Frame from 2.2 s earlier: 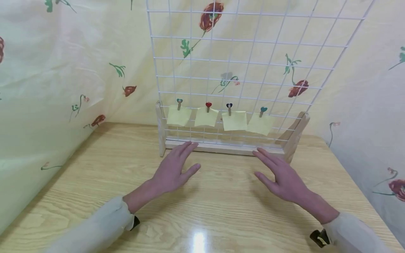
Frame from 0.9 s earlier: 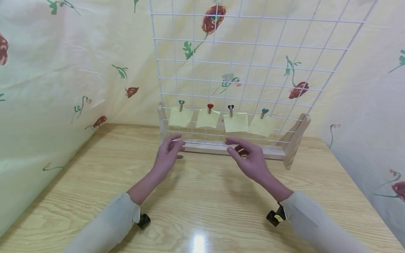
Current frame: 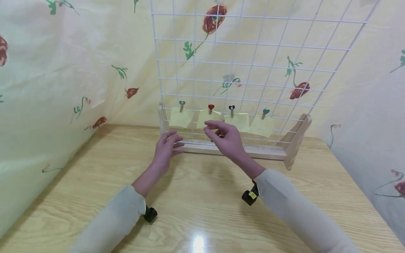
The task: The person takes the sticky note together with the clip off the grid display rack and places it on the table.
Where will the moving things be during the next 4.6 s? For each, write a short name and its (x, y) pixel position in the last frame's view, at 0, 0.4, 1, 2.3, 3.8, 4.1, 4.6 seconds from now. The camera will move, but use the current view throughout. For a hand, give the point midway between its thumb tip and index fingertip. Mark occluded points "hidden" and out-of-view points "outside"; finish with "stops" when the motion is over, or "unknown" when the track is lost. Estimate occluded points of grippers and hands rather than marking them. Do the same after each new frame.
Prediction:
wooden clip with teal heart: (182, 105) (182, 105) (182, 105) (182, 104) (190, 102) (198, 105) (215, 112)
left hand: (183, 134) (184, 131) (185, 127) (186, 125) (184, 127) (184, 129) (183, 135)
right hand: (211, 127) (202, 119) (192, 109) (188, 103) (196, 101) (204, 104) (221, 112)

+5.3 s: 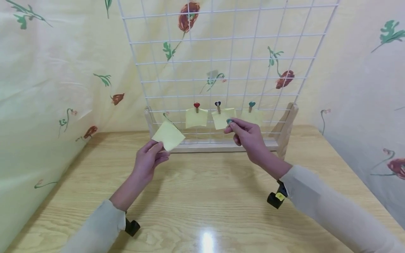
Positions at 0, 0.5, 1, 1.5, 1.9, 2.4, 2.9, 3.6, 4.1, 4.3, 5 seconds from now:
yellow sticky note: (168, 136) (167, 142) (166, 145) (168, 153) (172, 161) (174, 168) (174, 171) stops
wooden clip with teal heart: (229, 122) (251, 128) (258, 134) (257, 146) (257, 155) (257, 163) (256, 164) stops
left hand: (169, 144) (166, 150) (165, 153) (166, 158) (170, 163) (171, 166) (172, 167) (171, 168) (171, 167) (171, 165) (180, 147)
right hand: (236, 122) (257, 129) (265, 136) (264, 146) (265, 156) (265, 162) (264, 162) (264, 162) (263, 161) (262, 160) (240, 141)

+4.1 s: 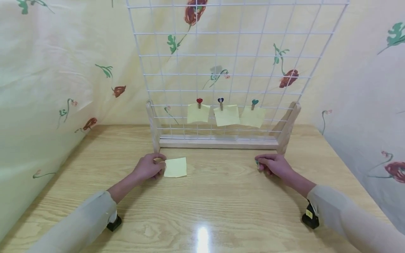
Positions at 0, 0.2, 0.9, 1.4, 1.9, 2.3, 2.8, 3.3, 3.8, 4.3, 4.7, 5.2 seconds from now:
yellow sticky note: (198, 114) (198, 114) (198, 114) (198, 114) (198, 114) (198, 114) (198, 114) (198, 114) (196, 115) (196, 115) (197, 118) (200, 127)
wooden clip with red heart: (199, 103) (199, 103) (199, 103) (199, 103) (199, 103) (199, 103) (199, 103) (198, 101) (198, 100) (199, 99) (202, 101) (209, 108)
left hand: (171, 162) (171, 160) (181, 143) (190, 130) (196, 122) (198, 119) (197, 117) (197, 116) (197, 116) (197, 117) (197, 123) (197, 135)
right hand: (264, 159) (263, 158) (242, 139) (225, 125) (213, 110) (205, 104) (204, 100) (203, 100) (204, 98) (205, 96) (208, 99) (215, 106)

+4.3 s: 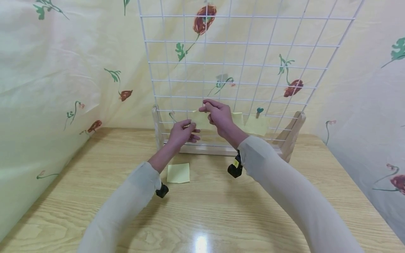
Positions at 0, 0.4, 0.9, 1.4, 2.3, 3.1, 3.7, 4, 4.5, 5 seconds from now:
yellow sticky note: (201, 121) (202, 124) (205, 133) (206, 144) (207, 156) (207, 168) (206, 170) (210, 171) stops
wooden clip with red heart: (204, 105) (208, 107) (215, 114) (230, 125) (248, 148) (246, 169) (247, 169) (246, 171) stops
left hand: (202, 122) (202, 129) (202, 140) (200, 152) (205, 162) (207, 173) (205, 177) (206, 177) (207, 171) (212, 162)
right hand: (211, 102) (214, 105) (220, 113) (236, 124) (254, 148) (253, 169) (253, 169) (253, 169) (253, 167) (250, 153)

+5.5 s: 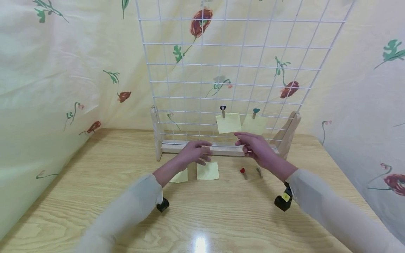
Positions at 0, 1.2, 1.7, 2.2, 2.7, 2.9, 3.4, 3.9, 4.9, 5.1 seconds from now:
yellow sticky note: (228, 123) (228, 123) (228, 123) (223, 127) (220, 127) (219, 127) (219, 127) (218, 127) (219, 129) (217, 131)
left hand: (217, 148) (229, 132) (229, 131) (228, 131) (228, 131) (227, 130) (227, 131) (225, 131) (222, 138) (219, 142)
right hand: (244, 135) (228, 107) (227, 107) (227, 109) (226, 109) (226, 107) (227, 107) (227, 106) (230, 105) (232, 108)

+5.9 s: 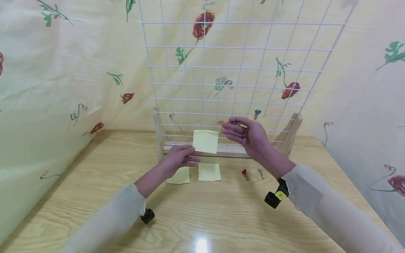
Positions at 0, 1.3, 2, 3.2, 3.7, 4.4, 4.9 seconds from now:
yellow sticky note: (206, 141) (166, 154) (160, 164) (159, 171) stops
wooden clip with dark blue heart: (235, 123) (259, 144) (273, 161) (278, 170) stops
left hand: (203, 151) (163, 165) (157, 173) (153, 176) stops
right hand: (240, 119) (273, 138) (287, 154) (289, 164) stops

